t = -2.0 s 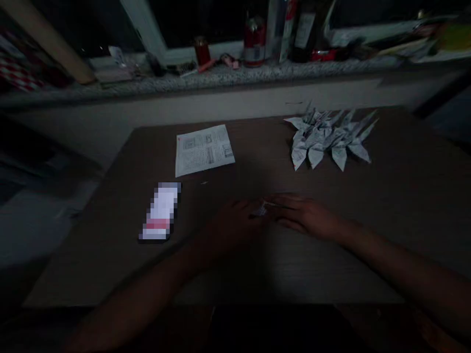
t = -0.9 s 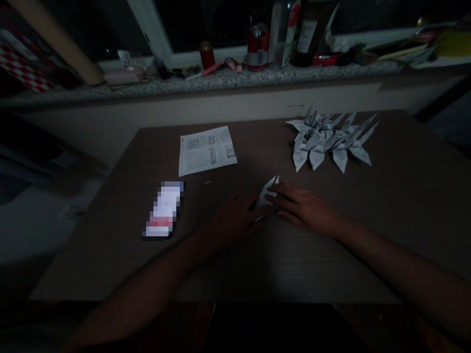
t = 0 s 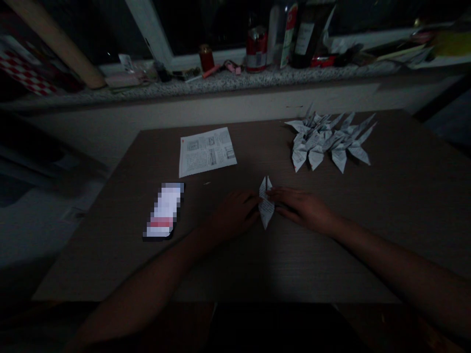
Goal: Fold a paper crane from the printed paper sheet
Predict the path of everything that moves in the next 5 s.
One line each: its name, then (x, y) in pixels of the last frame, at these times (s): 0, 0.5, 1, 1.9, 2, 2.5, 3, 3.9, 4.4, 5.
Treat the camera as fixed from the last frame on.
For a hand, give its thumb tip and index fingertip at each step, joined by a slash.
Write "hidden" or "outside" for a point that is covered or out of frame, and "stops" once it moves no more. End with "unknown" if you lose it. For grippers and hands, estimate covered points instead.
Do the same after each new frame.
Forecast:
printed paper crane: (266, 204) (267, 205) (266, 207) (267, 205) (268, 206) (274, 214) stops
left hand: (258, 214)/(263, 201) (258, 212)/(262, 204) (266, 214)/(260, 200) (259, 201)/(254, 194) (260, 201)/(255, 194) (258, 197)/(259, 193) (260, 198)/(258, 198) (258, 194)/(257, 196) (259, 195)/(258, 199) (261, 198)/(257, 199)
right hand: (277, 210)/(266, 201) (278, 209)/(268, 204) (272, 208)/(269, 202) (271, 206)/(272, 188) (268, 203)/(269, 192) (263, 204)/(267, 207) (263, 207)/(263, 208) (263, 208)/(266, 210) stops

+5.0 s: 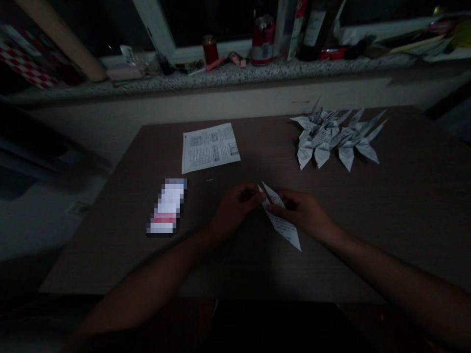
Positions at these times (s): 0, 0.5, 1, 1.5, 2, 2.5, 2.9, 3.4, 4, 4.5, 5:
printed paper crane: (279, 216) (281, 219) (283, 222) stops
left hand: (265, 195)/(261, 196) (268, 198)/(263, 201) (266, 194)/(263, 201) (266, 193)/(264, 198) (263, 192)/(264, 198) (266, 193)/(265, 197) (268, 198)/(269, 203) (268, 197)/(269, 202) (263, 192)/(262, 200) (263, 195)/(262, 190) (262, 202)/(263, 196)

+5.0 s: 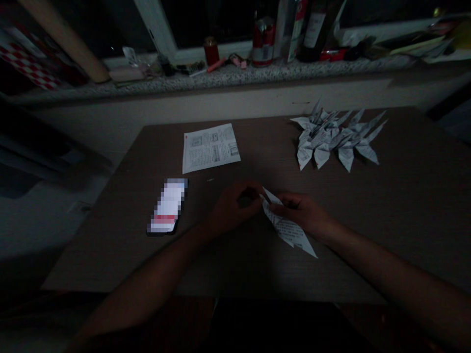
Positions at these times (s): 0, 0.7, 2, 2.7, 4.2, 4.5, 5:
printed paper crane: (285, 222) (287, 221) (288, 222) (287, 221) (287, 215) (287, 214) (278, 208)
left hand: (262, 202)/(262, 196) (265, 198)/(262, 187) (265, 203)/(267, 202) (269, 200)/(264, 198) (276, 206)/(271, 205) (279, 212)/(274, 212) (273, 204)/(268, 206)
right hand: (269, 208)/(272, 213) (272, 205)/(272, 209) (268, 205)/(271, 209) (269, 201)/(269, 200) (273, 193)/(273, 196) (274, 191)/(274, 195) (273, 192)/(271, 187)

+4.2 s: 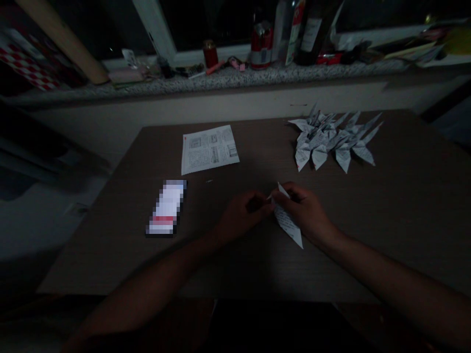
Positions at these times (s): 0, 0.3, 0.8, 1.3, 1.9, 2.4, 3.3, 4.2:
printed paper crane: (286, 216) (286, 215) (277, 209) (268, 198) (264, 200) (265, 198) (269, 200) (268, 195)
left hand: (275, 207)/(270, 206) (277, 213)/(272, 213) (271, 205)/(267, 207) (265, 198)/(260, 201) (272, 201)/(270, 195) (270, 199)/(261, 201) (260, 194)/(259, 200) (253, 191)/(251, 198)
right hand: (271, 193)/(272, 197) (273, 192)/(272, 196) (272, 193)/(270, 188) (270, 198)/(270, 198) (270, 197)/(271, 193) (270, 198)/(270, 198) (275, 194)/(278, 204) (281, 189)/(286, 200)

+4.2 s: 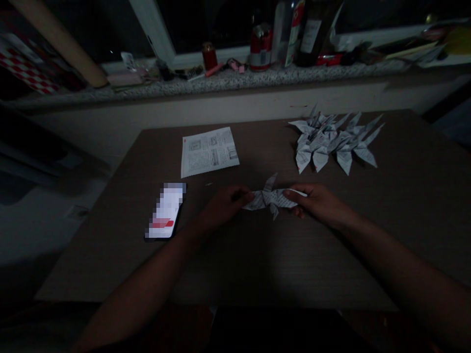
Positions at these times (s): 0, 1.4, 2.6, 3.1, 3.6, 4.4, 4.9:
printed paper crane: (269, 198) (272, 209) (266, 203) (269, 201) (283, 180) (282, 154) (281, 155)
left hand: (254, 194)/(252, 201) (248, 190)/(252, 185) (258, 198)/(254, 196) (254, 196)/(254, 192) (251, 197)/(254, 196) (252, 198)/(254, 199) (253, 199)/(255, 200)
right hand: (282, 192)/(287, 203) (280, 202)/(281, 201) (279, 199)/(281, 196) (282, 195)/(284, 194) (297, 176)/(301, 176) (293, 151)/(295, 152) (289, 189)/(292, 192)

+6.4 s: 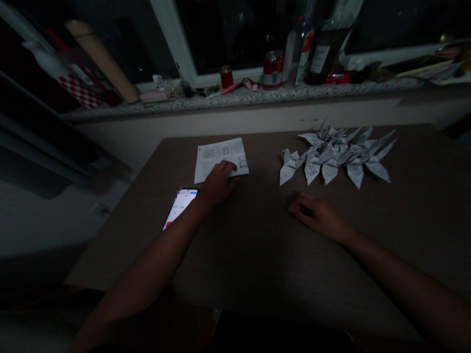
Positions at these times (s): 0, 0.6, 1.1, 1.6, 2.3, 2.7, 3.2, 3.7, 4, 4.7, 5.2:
printed paper sheet: (221, 158) (221, 158) (220, 157) (248, 184) (252, 207) (259, 208) (258, 207) (258, 203) stops
left hand: (238, 179)/(238, 172) (233, 171)/(233, 168) (230, 167)/(229, 169) (246, 208)/(249, 205) (266, 238)/(268, 227) (266, 229)/(267, 199) (267, 229)/(267, 199) (263, 245)/(267, 209) (263, 244)/(268, 209) (262, 241)/(268, 210) (261, 233)/(268, 211)
right hand: (290, 210)/(295, 215) (289, 210)/(293, 214) (290, 210)/(294, 214) (296, 203)/(294, 205) (284, 226)/(272, 210) (287, 224)/(274, 209) (287, 238)/(272, 214) (287, 232)/(274, 211) (294, 248)/(276, 217) (290, 235)/(278, 219) (291, 238)/(280, 219)

